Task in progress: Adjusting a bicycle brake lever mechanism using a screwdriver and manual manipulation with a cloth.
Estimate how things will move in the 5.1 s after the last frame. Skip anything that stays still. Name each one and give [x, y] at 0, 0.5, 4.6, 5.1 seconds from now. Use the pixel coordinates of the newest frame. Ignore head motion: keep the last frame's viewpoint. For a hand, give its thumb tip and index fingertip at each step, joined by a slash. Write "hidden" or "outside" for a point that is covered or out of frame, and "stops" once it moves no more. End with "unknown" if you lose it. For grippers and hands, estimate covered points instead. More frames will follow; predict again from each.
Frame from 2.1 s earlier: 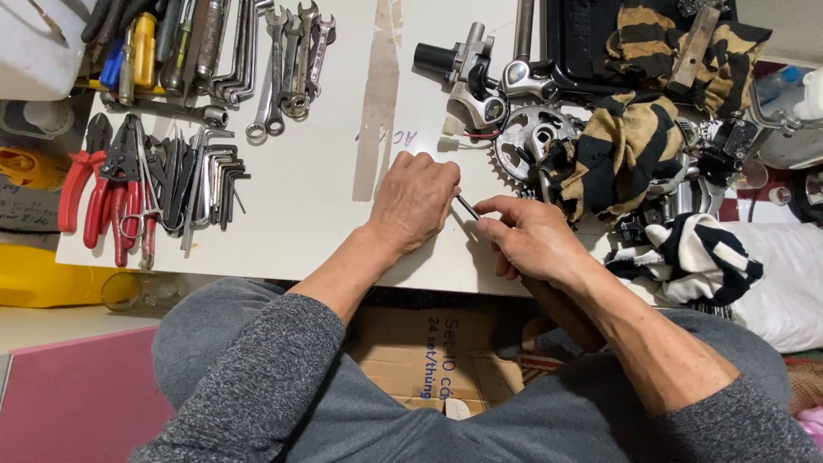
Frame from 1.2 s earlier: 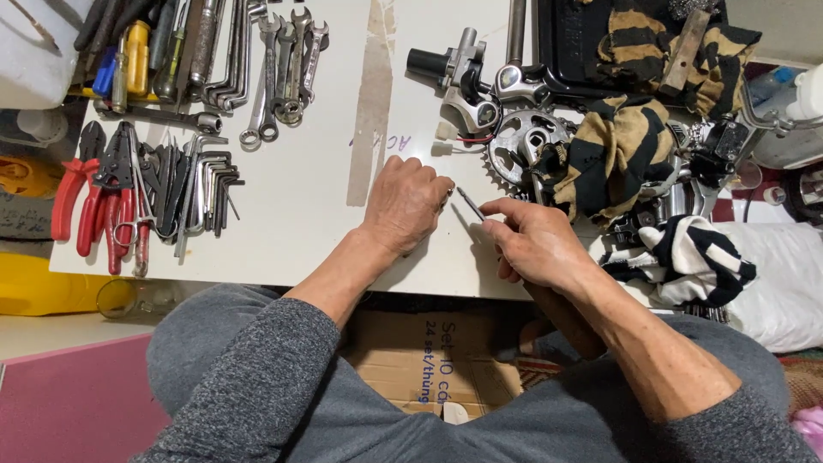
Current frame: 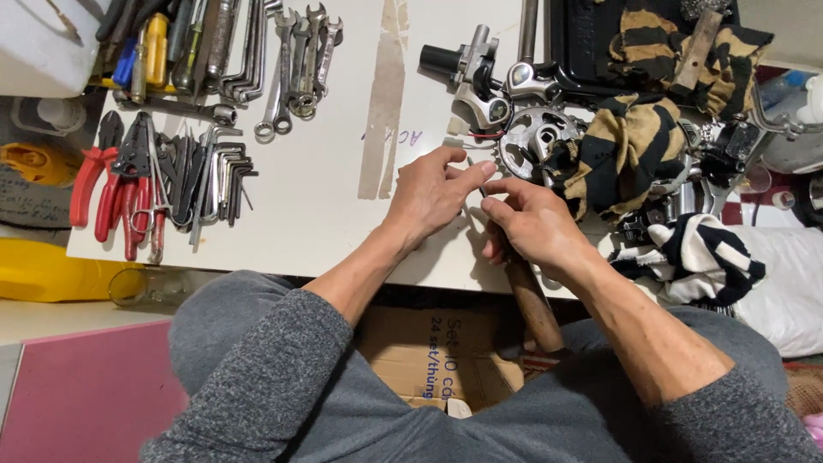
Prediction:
left hand: [487, 164]/[460, 157] [480, 177]/[461, 156] [246, 410]/[193, 434] [246, 410]/[196, 432]

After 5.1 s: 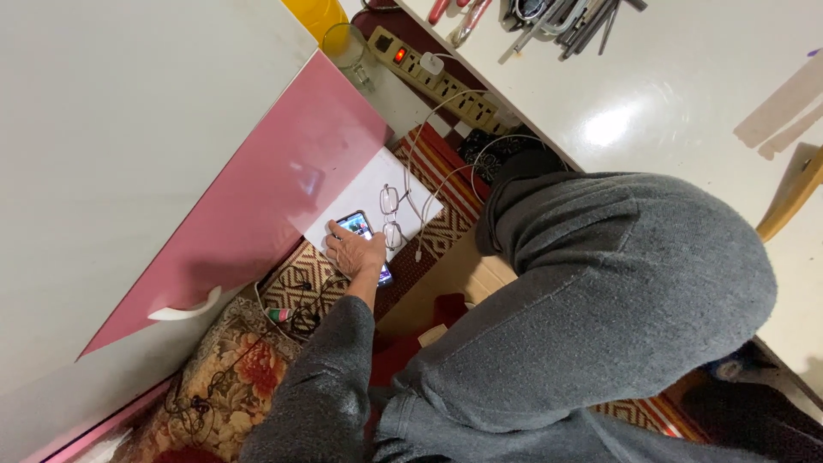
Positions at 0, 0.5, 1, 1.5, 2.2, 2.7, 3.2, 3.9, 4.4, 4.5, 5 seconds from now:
wooden-handled screwdriver: hidden outside outside outside outside [697, 34] [733, 1] [718, 25] stops
gold brake lever: [797, 190] [797, 190] [797, 190] [797, 190] [797, 190] [797, 190] [797, 190] [802, 194] [784, 194] [781, 192] [771, 181]
left hand: [377, 238]/[330, 225] [379, 229]/[325, 212] [402, 207]/[361, 190] outside outside/[799, 93] [682, 28]/[663, 31] [694, 32]/[666, 14] outside outside [819, 174]/outside [804, 169]/outside

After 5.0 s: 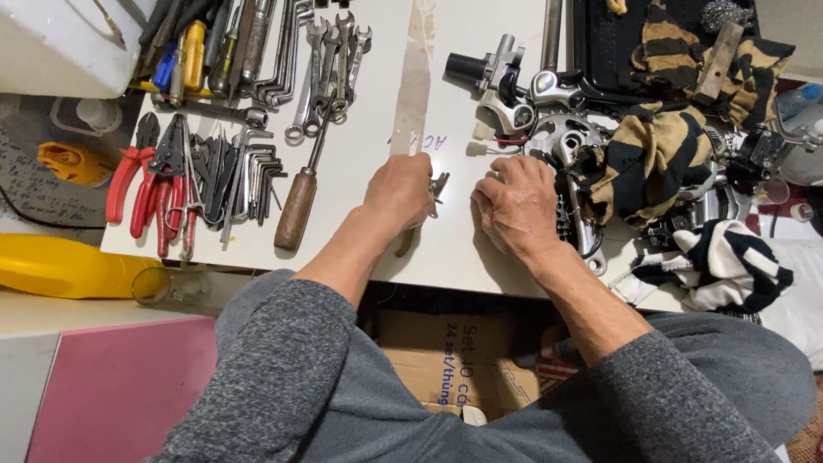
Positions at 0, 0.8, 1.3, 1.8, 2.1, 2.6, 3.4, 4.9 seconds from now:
gold brake lever: [427, 208] [474, 226] [535, 206] [522, 184] [533, 188] [581, 218] [584, 210] [578, 221]
tan and black striped cloth: [649, 161] [649, 161] [649, 161] [660, 154] [672, 140] [562, 204] [564, 196] [576, 170]
left hand: [422, 199]/[421, 180] [496, 195]/[469, 173] [504, 146]/[508, 181] [499, 121]/[508, 142] [515, 119]/[526, 151] [556, 140]/[553, 162] [570, 132]/[559, 177] [580, 141]/[583, 232]
right hand: [476, 190]/[481, 192] [488, 190]/[485, 173] [584, 170]/[606, 145] [709, 141]/[717, 136] [725, 127]/[725, 110] [566, 165]/[566, 157] [590, 143]/[585, 126] [588, 154]/[587, 134]

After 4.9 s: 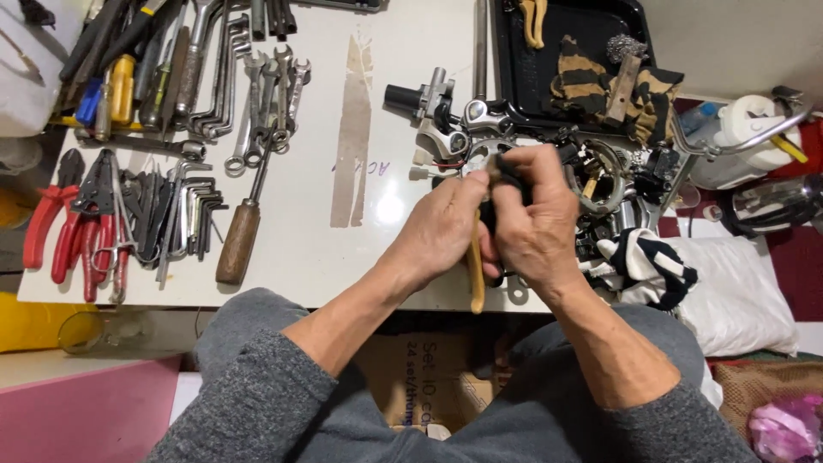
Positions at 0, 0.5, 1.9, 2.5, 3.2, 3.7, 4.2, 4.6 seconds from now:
gold brake lever: [475, 251] [462, 235] [448, 243] [463, 213] [479, 227] [464, 179] [492, 170] [490, 196]
tan and black striped cloth: [502, 193] [492, 205] [489, 215] [522, 225] [516, 227] [517, 211] [531, 201] [509, 221]
left hand: [495, 170]/[506, 251] [463, 151]/[486, 195] [457, 146]/[481, 214] [499, 210]/[483, 220] [511, 255]/[495, 256] [478, 172]/[482, 164] [494, 192]/[480, 116] [499, 222]/[497, 164]
right hand: [509, 178]/[506, 161] [487, 198]/[484, 175] [489, 197]/[485, 173] [527, 191]/[527, 164] [508, 185]/[504, 193] [570, 150]/[532, 172] [619, 163]/[523, 156] [506, 185]/[515, 167]

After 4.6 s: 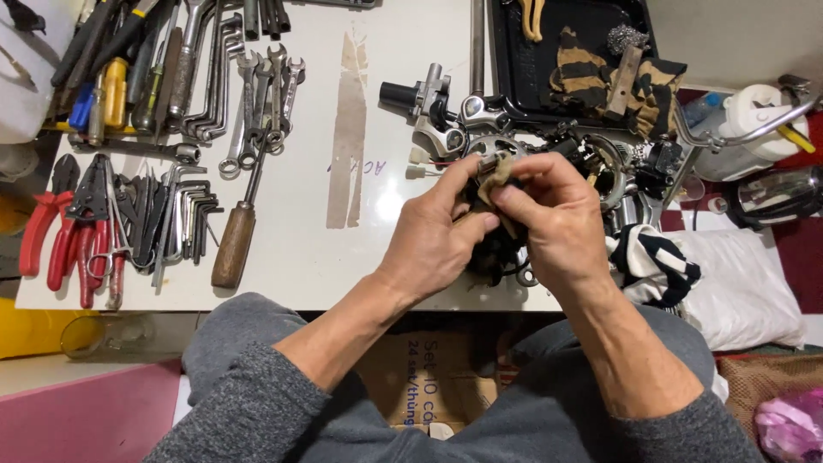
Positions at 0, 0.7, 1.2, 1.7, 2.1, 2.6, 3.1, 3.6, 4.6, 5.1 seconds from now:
gold brake lever: [481, 193] [480, 192] [494, 206] [494, 203] [473, 187] [483, 197] [483, 184] [466, 178] [471, 176] [471, 182]
tan and black striped cloth: [499, 219] [498, 211] [506, 227] [507, 225] [493, 207] [502, 220] [504, 222] [487, 233] stops
left hand: [491, 219]/[488, 161] [496, 217]/[490, 140] [504, 229]/[504, 163] [509, 228]/[508, 158] [475, 221]/[483, 141] [486, 219]/[498, 142] [492, 201]/[468, 139] [462, 175]/[460, 143] [483, 174]/[503, 173] [478, 189]/[496, 171]
right hand: [497, 182]/[506, 163] [490, 172]/[511, 153] [506, 174]/[522, 163] [502, 173]/[528, 159] [497, 171]/[510, 161] [492, 176]/[518, 154] [506, 174]/[510, 160] [502, 183]/[512, 165] [492, 183]/[497, 168] [488, 194]/[492, 181]

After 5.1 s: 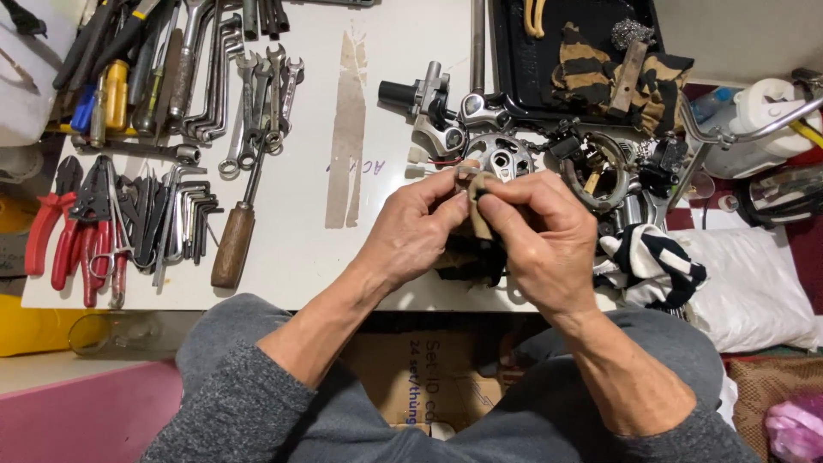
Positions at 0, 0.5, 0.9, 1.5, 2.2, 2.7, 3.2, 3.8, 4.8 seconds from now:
gold brake lever: [465, 183] [478, 188] [465, 197] [475, 214] [462, 237] [466, 242] [465, 246] [460, 204] [487, 225]
tan and black striped cloth: [476, 231] [488, 229] [480, 228] [504, 206] [477, 232] [478, 245] [482, 245] [506, 224] [508, 233]
left hand: [472, 190]/[491, 171] [482, 197]/[487, 164] [477, 227]/[472, 178] [482, 234]/[470, 199] [477, 260]/[474, 248] [473, 264]/[471, 250] [476, 263]/[476, 253] [465, 216]/[468, 173] [474, 242]/[487, 185]
right hand: [482, 195]/[487, 181] [501, 163]/[506, 153] [473, 196]/[488, 168] [520, 154]/[534, 147] [469, 222]/[464, 206] [476, 229]/[463, 215] [480, 231]/[467, 213] [532, 179]/[535, 160] [508, 194]/[516, 173]

